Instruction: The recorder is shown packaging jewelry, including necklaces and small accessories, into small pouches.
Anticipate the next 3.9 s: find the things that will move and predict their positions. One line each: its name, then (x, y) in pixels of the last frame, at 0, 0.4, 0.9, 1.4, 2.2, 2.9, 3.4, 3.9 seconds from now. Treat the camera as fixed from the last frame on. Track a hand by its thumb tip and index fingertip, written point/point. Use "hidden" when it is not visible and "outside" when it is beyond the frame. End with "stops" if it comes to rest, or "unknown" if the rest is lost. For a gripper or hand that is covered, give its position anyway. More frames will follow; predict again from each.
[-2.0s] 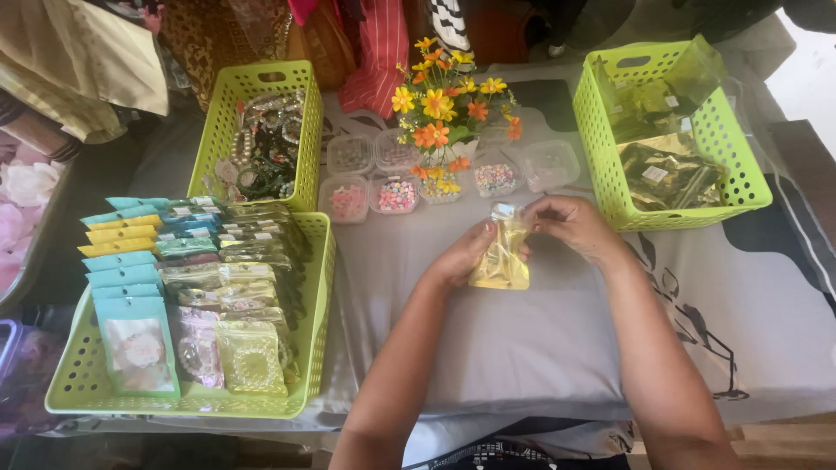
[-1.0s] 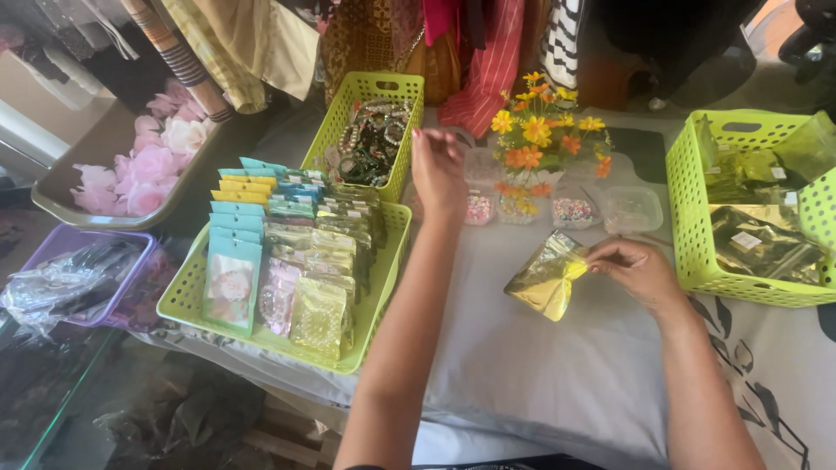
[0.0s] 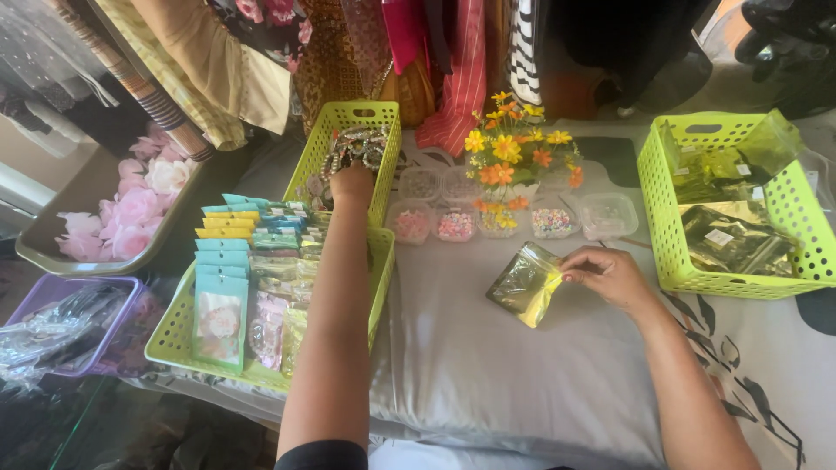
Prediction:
gold foil zip pouch: (526, 285) (526, 282) (518, 279) (517, 287) (520, 294) (538, 262) (544, 223) (508, 245)
dark beaded bracelet: hidden (356, 153) (438, 124) (541, 241) (539, 263) (535, 260) (544, 238) (502, 255)
left hand: (362, 179)/(360, 180) (358, 148)/(354, 147) (423, 89)/(435, 96) (544, 213)/(549, 219) (542, 251)/(541, 247) (533, 271)/(524, 244) (506, 256)/(515, 217) (467, 228)/(496, 206)
right hand: (566, 277)/(562, 270) (567, 274)/(563, 268) (558, 275)/(555, 267) (556, 283)/(552, 274) (556, 283)/(554, 272) (573, 262)/(572, 253) (593, 245)/(591, 244) (522, 291)/(522, 264)

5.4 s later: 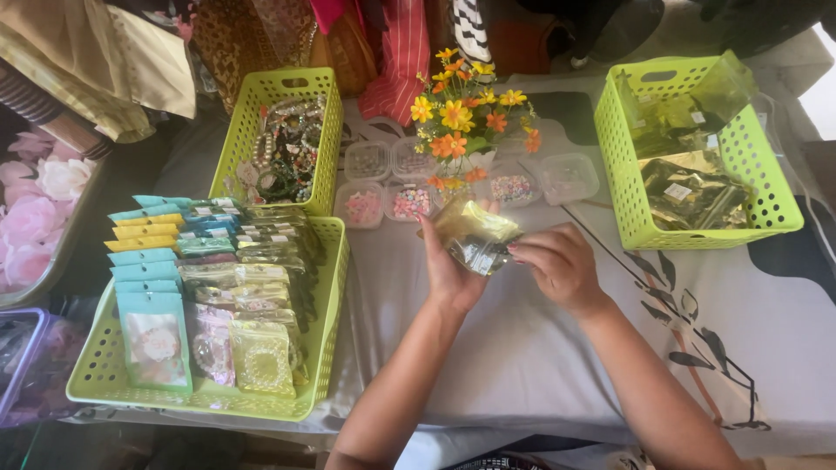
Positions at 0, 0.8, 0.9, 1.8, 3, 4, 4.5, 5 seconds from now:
gold foil zip pouch: (477, 235) (478, 236) (479, 236) (469, 232) (478, 236) (475, 221) (513, 206) (508, 235)
dark beaded bracelet: (473, 247) (474, 244) (475, 244) hidden (475, 242) (475, 230) (510, 211) (518, 245)
left hand: (418, 216)/(473, 196) (417, 219)/(470, 197) (416, 219)/(470, 197) (412, 220)/(463, 197) (417, 219)/(473, 195) (454, 215)/(471, 191) (481, 226)/(476, 204) (520, 257)/(523, 238)
right hand: (520, 252)/(515, 248) (496, 271)/(512, 260) (503, 262)/(509, 257) (514, 260)/(498, 249) (524, 258)/(501, 244) (509, 255)/(508, 220) (548, 204)/(542, 201) (520, 238)/(500, 213)

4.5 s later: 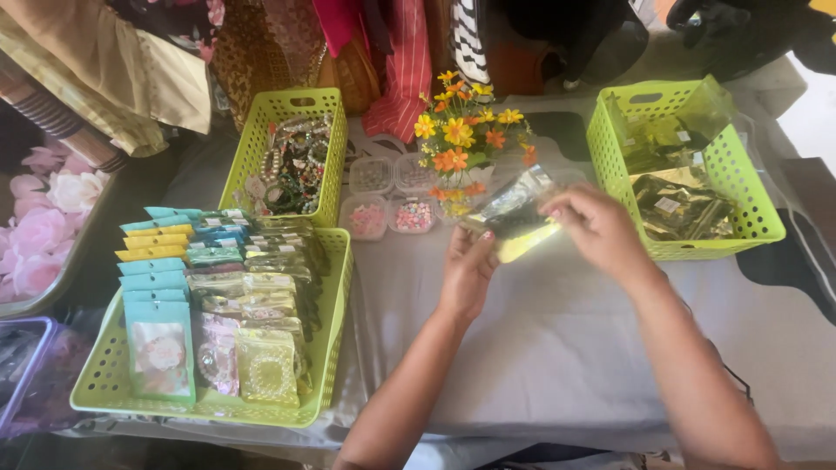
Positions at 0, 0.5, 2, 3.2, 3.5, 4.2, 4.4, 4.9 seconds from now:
gold foil zip pouch: (517, 214) (515, 241) (512, 256) (520, 261) (521, 263) (512, 260) (509, 263) (512, 270)
dark beaded bracelet: (515, 219) (525, 251) (518, 263) (519, 270) (520, 272) (507, 273) stops
left hand: (486, 233)/(481, 212) (523, 264)/(526, 246) (512, 254)/(500, 233) (518, 260)/(514, 235) (519, 259)/(517, 239) (509, 256)/(509, 236) (507, 255)/(503, 238) (498, 250)/(494, 249)
right hand: (551, 212)/(545, 210) (527, 244)/(507, 219) (520, 261)/(511, 252) (532, 256)/(524, 244) (521, 259)/(533, 254) (517, 244)/(521, 213) (520, 247)/(523, 219) (518, 248)/(517, 230)

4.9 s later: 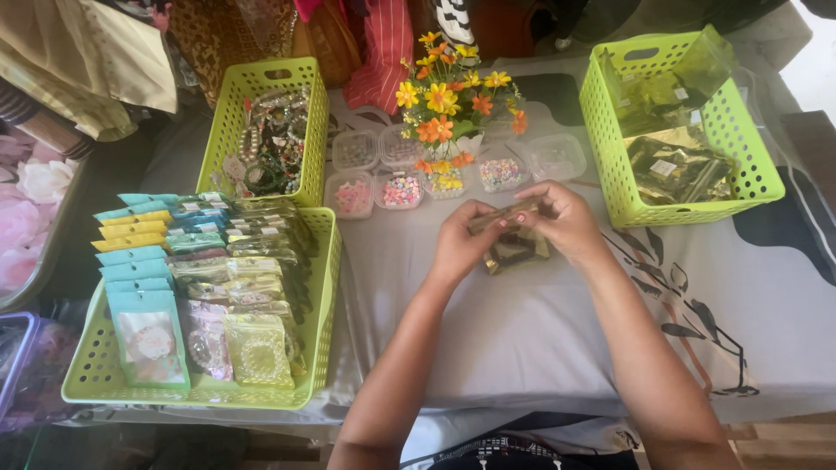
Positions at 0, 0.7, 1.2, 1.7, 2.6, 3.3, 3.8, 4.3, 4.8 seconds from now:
gold foil zip pouch: (513, 239) (510, 242) (343, 316) (255, 353) (244, 367) stops
dark beaded bracelet: (513, 247) (510, 249) (350, 314) (257, 361) (250, 374) stops
gold foil zip pouch with white label: hidden hidden hidden hidden hidden hidden hidden (660, 59) (536, 169)
left hand: (499, 220)/(495, 219) (493, 230)/(490, 222) (317, 314)/(328, 300) (249, 339)/(252, 332) (448, 312)/(452, 295) (536, 249)/(529, 243) (535, 249)/(535, 244) (535, 250)/(534, 244) (506, 216)/(523, 214)
right hand: (519, 216)/(518, 198) (534, 202)/(529, 187) (542, 193)/(537, 188) (537, 192)/(532, 192) (544, 196)/(539, 193) (615, 137)/(616, 128) (669, 106)/(683, 79) (679, 75)/(680, 72) (567, 156)/(567, 160)

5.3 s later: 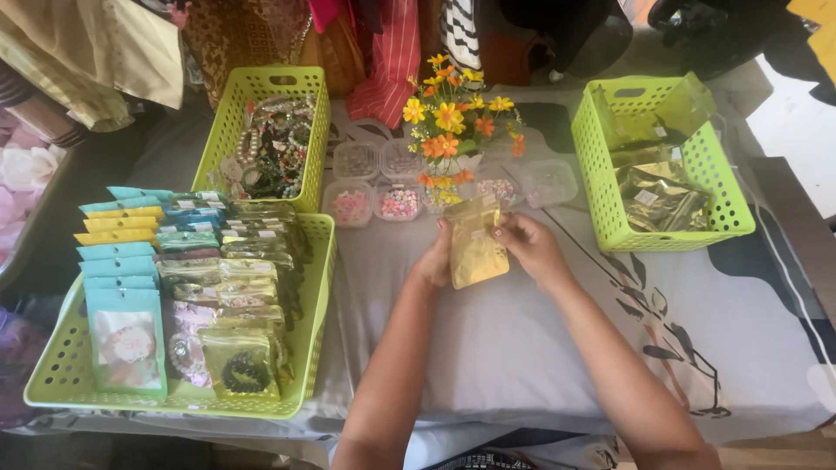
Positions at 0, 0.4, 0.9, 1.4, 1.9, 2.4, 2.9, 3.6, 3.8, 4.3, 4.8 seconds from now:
gold foil zip pouch with white label: (475, 243) (490, 257) (491, 274) (486, 267) (497, 258) (495, 252) (489, 244) (478, 245) (480, 245) (478, 249) (468, 260)
cream pearl bracelet: hidden hidden hidden hidden hidden hidden hidden hidden hidden (240, 113) (343, 96)
left hand: (437, 218)/(485, 219) (462, 237)/(511, 232) (468, 225)/(518, 240) (467, 218)/(504, 225) (483, 228)/(521, 238) (478, 235)/(515, 225) (460, 220)/(487, 218) (294, 95)/(273, 83) (260, 143)/(254, 133) (239, 115)/(233, 104) (316, 68)/(325, 56)
right hand: (496, 232)/(495, 229) (505, 240)/(508, 236) (506, 244)/(511, 244) (513, 241)/(516, 240) (525, 235)/(529, 238) (525, 235)/(521, 226) (524, 234)/(526, 223) (517, 238)/(517, 227) (518, 238)/(519, 228) (516, 241)/(516, 232) (501, 253)/(501, 243)

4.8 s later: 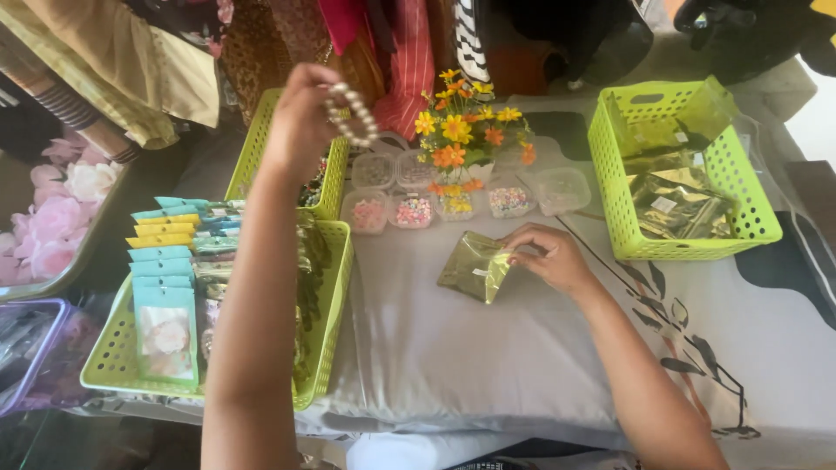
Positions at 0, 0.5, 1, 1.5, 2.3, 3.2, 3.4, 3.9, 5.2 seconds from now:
gold foil zip pouch with white label: (475, 268) (472, 270) (473, 272) (482, 262) (503, 271) (499, 266) (496, 262) (497, 265) (496, 255)
cream pearl bracelet: (350, 115) (492, 214) (487, 255) (479, 264) (498, 277) (496, 278) (495, 271) (495, 274) (492, 263)
left hand: (325, 91)/(333, 80) (498, 187)/(508, 184) (499, 236)/(498, 228) (504, 208)/(492, 218) (496, 242)/(506, 248) (497, 244)/(505, 241) (497, 244)/(502, 238) (496, 244)/(495, 241) (480, 249)/(476, 239)
right hand: (508, 261)/(508, 251) (505, 264)/(504, 253) (507, 265)/(505, 252) (518, 252)/(518, 241) (517, 254)/(512, 254) (514, 255)/(515, 241) (508, 253)/(514, 243) (509, 248)/(510, 232) (521, 253)/(515, 235)

